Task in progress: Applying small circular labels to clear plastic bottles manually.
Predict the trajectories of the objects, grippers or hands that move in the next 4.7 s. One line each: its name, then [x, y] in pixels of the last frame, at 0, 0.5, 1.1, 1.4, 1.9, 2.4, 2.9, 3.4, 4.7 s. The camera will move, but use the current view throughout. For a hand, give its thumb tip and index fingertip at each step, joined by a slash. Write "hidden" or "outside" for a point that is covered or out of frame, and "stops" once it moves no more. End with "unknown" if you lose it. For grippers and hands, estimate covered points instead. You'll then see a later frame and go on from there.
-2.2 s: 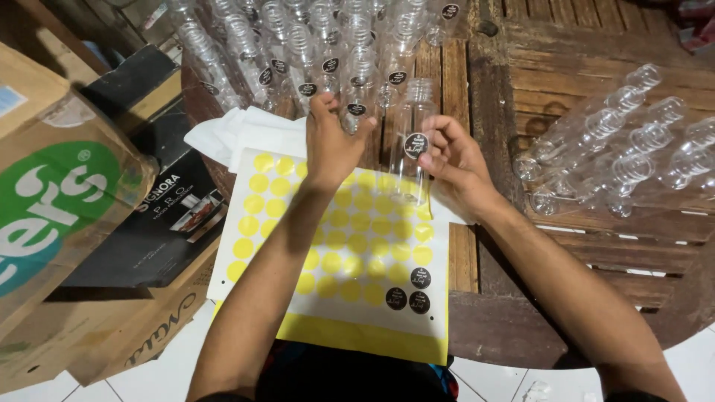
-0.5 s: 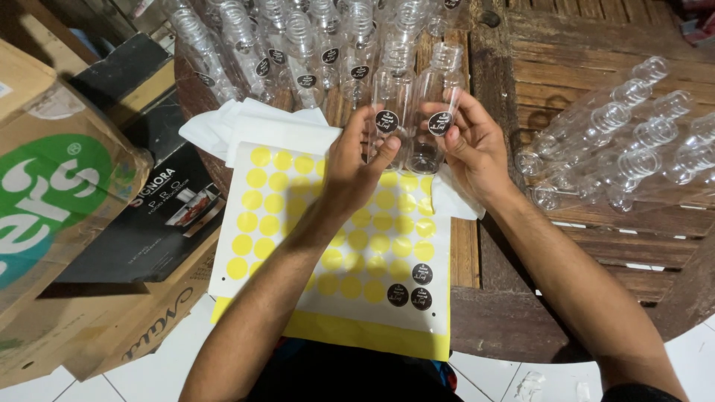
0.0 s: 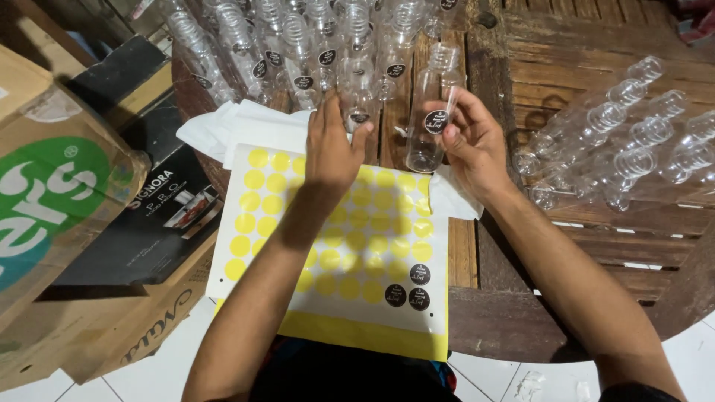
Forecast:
clear plastic bottle with round black label: [431, 111] [426, 114] [371, 174] [371, 180] [394, 221] [387, 197] [389, 230] [386, 213] [373, 251]
white wiping tissue: [452, 199] [452, 199] [445, 191] [446, 189] [406, 182] [351, 268] [393, 195] [392, 254] [415, 195]
left hand: [369, 123]/[340, 95] [360, 117]/[337, 89] [353, 144]/[371, 132] [350, 160]/[370, 155] [383, 183]/[402, 188] [371, 181]/[391, 172] [371, 201]/[399, 183] [369, 198]/[390, 187] [374, 215]/[420, 238]
right hand: [447, 121]/[448, 85] [438, 126]/[441, 88] [454, 218]/[443, 198] [450, 194]/[445, 191] [422, 167]/[379, 147] [370, 279]/[334, 247] [409, 202]/[382, 159] [408, 255]/[431, 240] [412, 192]/[409, 205]

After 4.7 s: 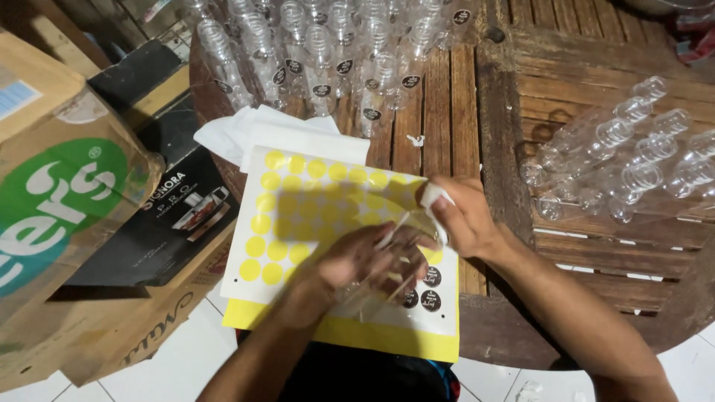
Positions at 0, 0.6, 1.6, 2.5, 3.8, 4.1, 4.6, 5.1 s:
clear plastic bottle with round black label: [391, 257] [412, 237] [411, 241] [414, 237] [377, 204] [379, 206] [389, 208] [394, 230]
white wiping tissue: [433, 203] [440, 170] [439, 198] [430, 185] [386, 228] [376, 265] [373, 292] [398, 224]
left hand: [395, 223]/[437, 246] [415, 230]/[410, 194] [411, 228]/[409, 207] [426, 239]/[422, 213] [349, 183]/[373, 172] [354, 182]/[373, 176] [372, 191]/[388, 179] [386, 195]/[402, 185]
right hand: [429, 200]/[425, 213] [433, 169]/[408, 153] [446, 191]/[416, 181] [442, 179]/[425, 189] [413, 228]/[397, 229] [402, 270]/[384, 270] [432, 220]/[411, 222] [424, 234]/[401, 232]

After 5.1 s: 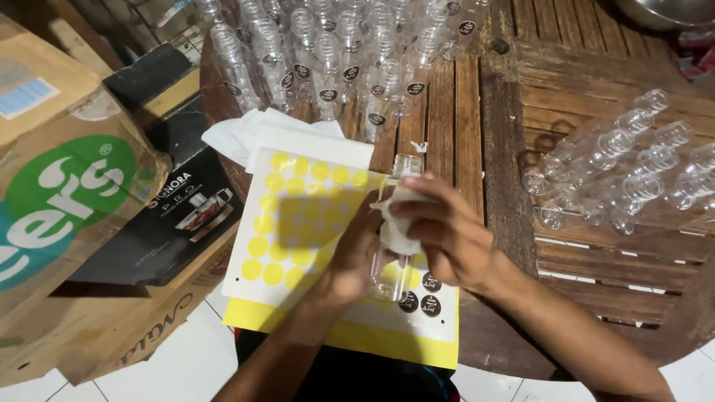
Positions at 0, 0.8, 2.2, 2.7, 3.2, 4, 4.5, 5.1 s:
clear plastic bottle with round black label: [395, 231] [397, 216] [399, 233] [400, 223] [381, 211] [382, 218] [414, 219] [401, 258]
white wiping tissue: [400, 223] [385, 282] [410, 241] [387, 278] [392, 258] [397, 234] [398, 297] [408, 274]
left hand: [389, 196]/[404, 188] [383, 200]/[401, 185] [392, 206]/[409, 195] [379, 213]/[406, 199] [375, 215]/[379, 188] [405, 255]/[385, 188] [390, 208]/[403, 213] [364, 208]/[411, 198]
right hand: [425, 234]/[403, 231] [405, 279]/[392, 276] [425, 259]/[409, 257] [405, 281]/[407, 285] [410, 238]/[401, 196] [420, 223]/[419, 196] [410, 295]/[363, 257] [412, 255]/[378, 221]

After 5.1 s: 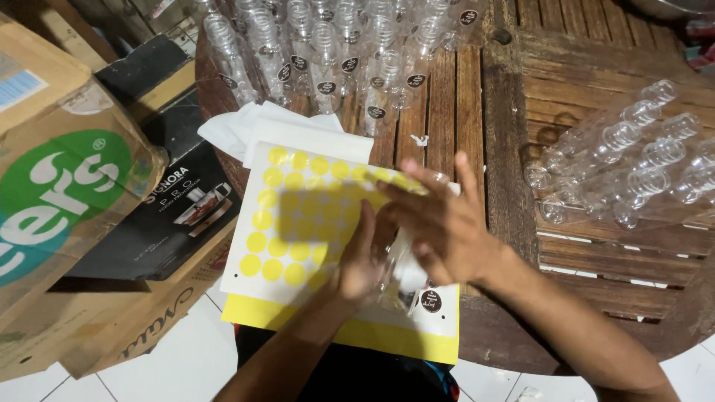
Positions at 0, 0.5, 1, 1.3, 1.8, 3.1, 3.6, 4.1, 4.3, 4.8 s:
clear plastic bottle with round black label: [402, 255] [402, 234] [411, 248] [405, 254] [407, 228] [401, 212] [407, 227] [406, 257] [407, 199] [404, 212]
white wiping tissue: [410, 271] [400, 281] [421, 235] [413, 240] [402, 288] [375, 299] [400, 264] [406, 220] [376, 298] [394, 251]
left hand: [365, 204]/[412, 194] [369, 202]/[406, 202] [393, 217]/[416, 210] [387, 218]/[404, 226] [378, 218]/[397, 201] [393, 211]/[400, 213] [395, 209]/[419, 208] [398, 220]/[412, 219] [384, 193]/[416, 197] [389, 210]/[413, 195]
right hand: [414, 252]/[378, 218] [399, 264]/[395, 264] [424, 247]/[417, 215] [405, 254]/[388, 237] [396, 280]/[394, 207] [387, 275]/[347, 246] [396, 251]/[380, 235] [404, 224]/[436, 174] [391, 275]/[351, 241] [367, 287]/[342, 267]

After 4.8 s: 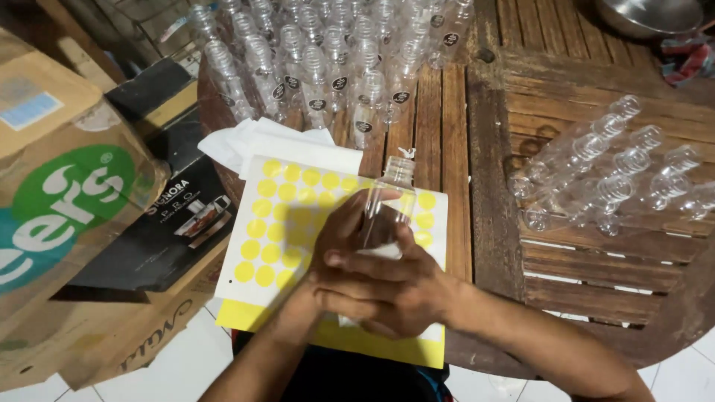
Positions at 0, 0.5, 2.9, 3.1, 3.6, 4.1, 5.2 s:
clear plastic bottle with round black label: [387, 221] [393, 216] [385, 219] [380, 269] [373, 209] [346, 242] [318, 237]
white wiping tissue: [378, 257] [377, 303] [380, 247] [384, 227] [363, 242] [330, 232] [347, 215]
left hand: [373, 219]/[395, 205] [375, 204]/[396, 216] [361, 214]/[402, 217] [369, 225]/[389, 229] [355, 203]/[383, 198] [337, 210]/[365, 209] [289, 202]/[338, 204]
right hand: [352, 292]/[329, 274] [368, 271]/[343, 277] [367, 302]/[329, 272] [388, 252]/[354, 226] [361, 299]/[350, 295] [312, 285]/[301, 277] [347, 196]/[339, 181]

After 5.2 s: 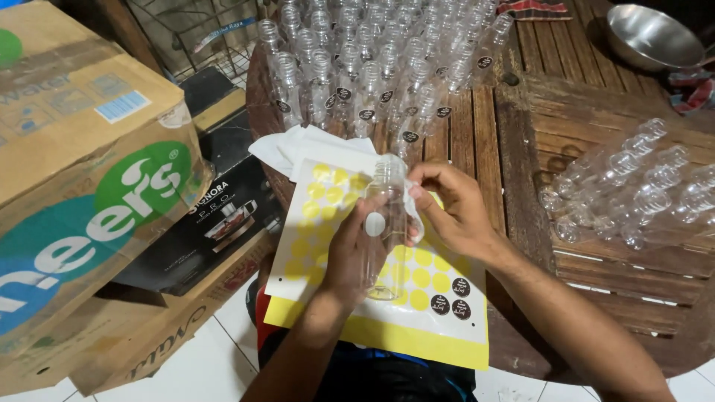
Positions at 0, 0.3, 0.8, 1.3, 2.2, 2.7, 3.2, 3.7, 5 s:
clear plastic bottle with round black label: [385, 229] [382, 230] [399, 241] [396, 235] [392, 222] [395, 247] [395, 245] [396, 235] [403, 242]
white wiping tissue: [412, 210] [416, 218] [401, 232] [394, 238] [391, 232] [389, 228] [401, 200] [391, 264] [416, 213]
left hand: [362, 195]/[405, 199] [357, 194]/[399, 196] [380, 207]/[406, 208] [384, 208]/[402, 211] [383, 206]/[398, 195] [382, 217]/[405, 223] [395, 215]/[414, 208] [374, 208]/[420, 233] [399, 217]/[406, 191]
right hand: [413, 192]/[407, 179] [418, 207]/[415, 207] [415, 236]/[405, 236] [405, 240]/[398, 247] [363, 282]/[340, 256] [405, 263]/[355, 214] [378, 228]/[353, 221] [383, 295]/[352, 282] [391, 265]/[354, 232]

